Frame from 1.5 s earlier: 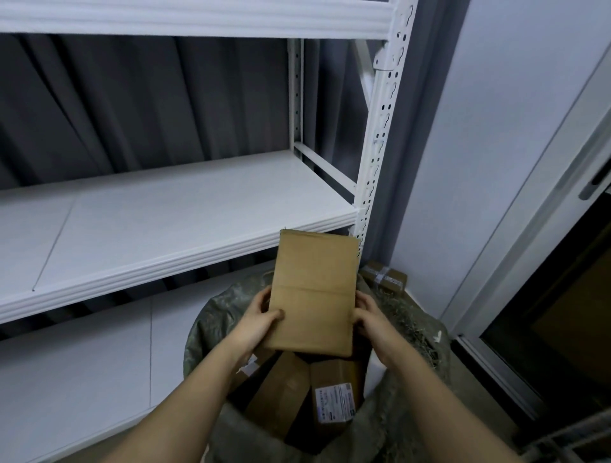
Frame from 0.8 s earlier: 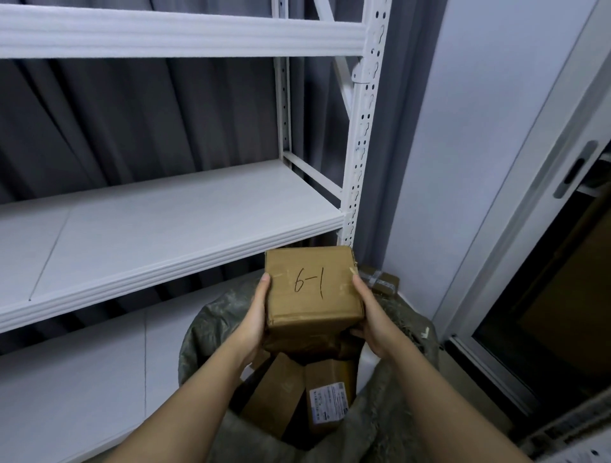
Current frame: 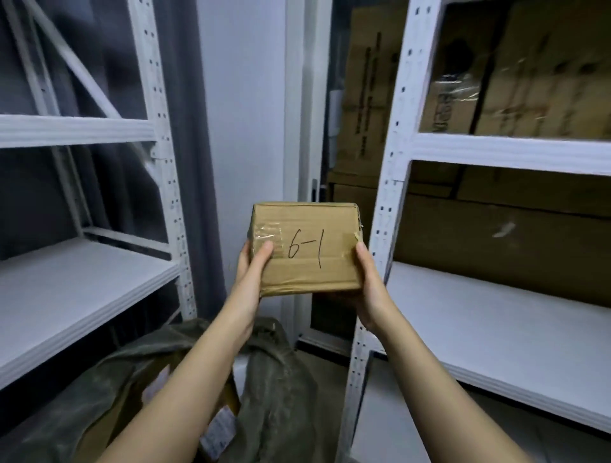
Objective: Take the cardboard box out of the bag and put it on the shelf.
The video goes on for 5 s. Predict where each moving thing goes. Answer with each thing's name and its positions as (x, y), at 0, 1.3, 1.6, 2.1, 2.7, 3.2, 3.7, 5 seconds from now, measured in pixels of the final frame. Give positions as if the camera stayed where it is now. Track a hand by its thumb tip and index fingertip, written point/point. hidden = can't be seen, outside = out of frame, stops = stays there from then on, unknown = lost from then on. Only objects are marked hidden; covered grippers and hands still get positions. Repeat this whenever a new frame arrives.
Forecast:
brown cardboard box marked 6-1: (306, 248) hidden outside outside outside outside outside hidden

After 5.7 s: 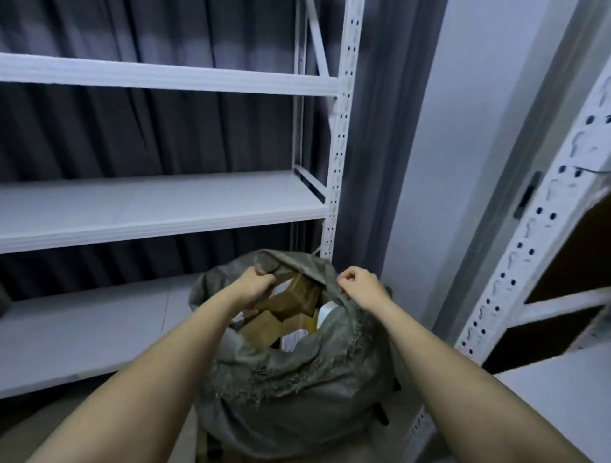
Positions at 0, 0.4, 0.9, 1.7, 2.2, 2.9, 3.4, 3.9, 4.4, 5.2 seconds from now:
brown cardboard box marked 6-2: (289, 295) (289, 295) (289, 295) (285, 290) (289, 273) (280, 270) (300, 280) (330, 329) outside hidden
left hand: (272, 278)/(269, 285) (276, 287)/(260, 285) (275, 279)/(267, 280) (274, 284)/(268, 284) (279, 257)/(273, 282) (262, 240)/(271, 270) (274, 244)/(285, 279) (298, 276)/(313, 324) (374, 395)/outside unknown
right hand: (338, 279)/(334, 283) (310, 291)/(312, 290) (290, 287)/(308, 287) (287, 274)/(314, 286) (293, 244)/(303, 266) (302, 239)/(307, 271) (328, 250)/(312, 276) (376, 297)/(349, 331) outside unknown

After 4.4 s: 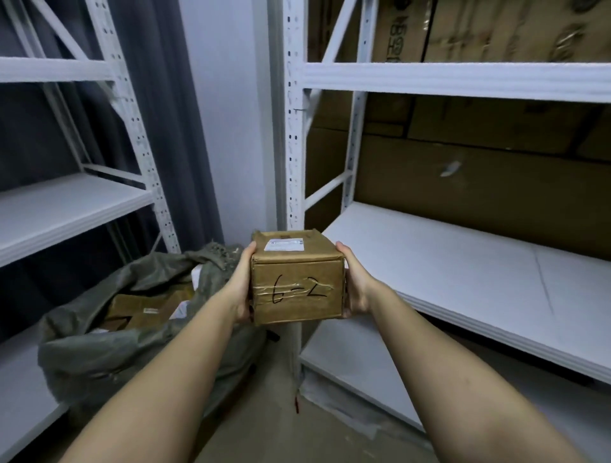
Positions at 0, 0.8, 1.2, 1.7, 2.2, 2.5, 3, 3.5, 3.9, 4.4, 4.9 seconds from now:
brown cardboard box marked 6-2: (297, 278) outside outside outside outside outside outside outside outside outside outside
left hand: (256, 240)/(278, 271) outside outside outside outside outside outside outside outside outside outside
right hand: (336, 239)/(310, 277) outside outside outside outside outside outside outside outside outside outside

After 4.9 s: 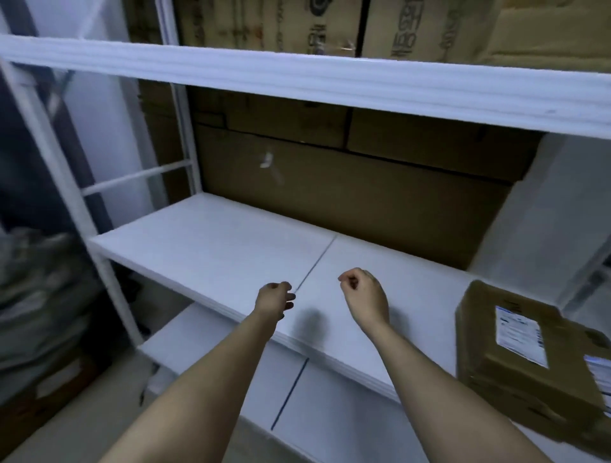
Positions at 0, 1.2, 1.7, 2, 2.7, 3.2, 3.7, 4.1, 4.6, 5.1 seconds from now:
white box with yellow tape: hidden outside outside outside (5, 250) outside (9, 258) outside outside (5, 248)
green woven sack: (43, 305) (43, 305) outside outside outside outside outside outside stops
left hand: (288, 287)/(291, 289) outside outside outside (8, 244)/outside (30, 243)/(14, 243) (8, 240)/(7, 245) outside outside outside
right hand: (345, 279)/(340, 279) outside outside/(7, 222) outside/(21, 229) (34, 240)/(42, 238) (34, 247)/(49, 240) (58, 244)/(66, 241) outside (21, 231)/(37, 225) (29, 223)/(44, 231)

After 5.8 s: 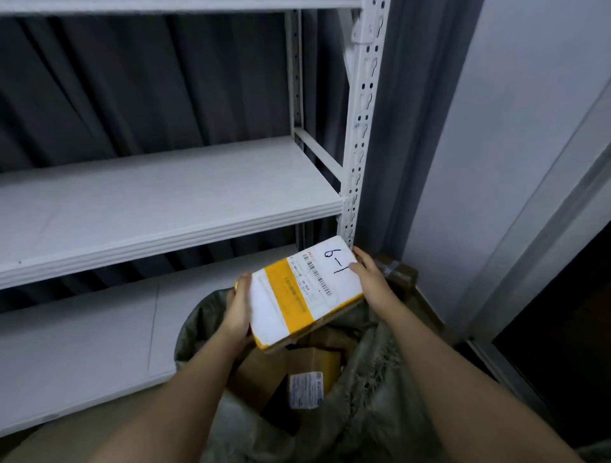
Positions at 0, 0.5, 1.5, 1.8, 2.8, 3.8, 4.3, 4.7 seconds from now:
white box with yellow tape: (302, 292) (311, 317) hidden hidden hidden hidden hidden hidden
left hand: (250, 276)/(256, 282) (256, 285)/(276, 308) unknown
right hand: (348, 264)/(349, 249) (399, 265)/(391, 258) unknown

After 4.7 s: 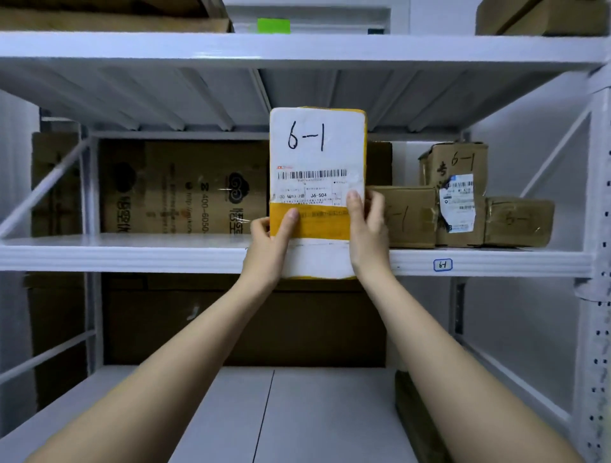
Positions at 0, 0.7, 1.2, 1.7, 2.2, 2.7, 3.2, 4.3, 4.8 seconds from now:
white box with yellow tape: (317, 193) (311, 190) (323, 195) (330, 196) (332, 196) (332, 196) (332, 196) hidden hidden
left hand: (295, 206)/(278, 215) (296, 200)/(284, 201) (311, 208)/(294, 209) (315, 209)/(297, 211) (316, 210)/(297, 212) (307, 219)/(297, 214) (271, 211)/(265, 202) outside outside
right hand: (352, 192)/(354, 192) (331, 199)/(343, 188) (350, 224)/(354, 222) (360, 221)/(364, 226) (369, 223)/(374, 223) (370, 224)/(374, 221) (298, 221)/(300, 219) outside outside

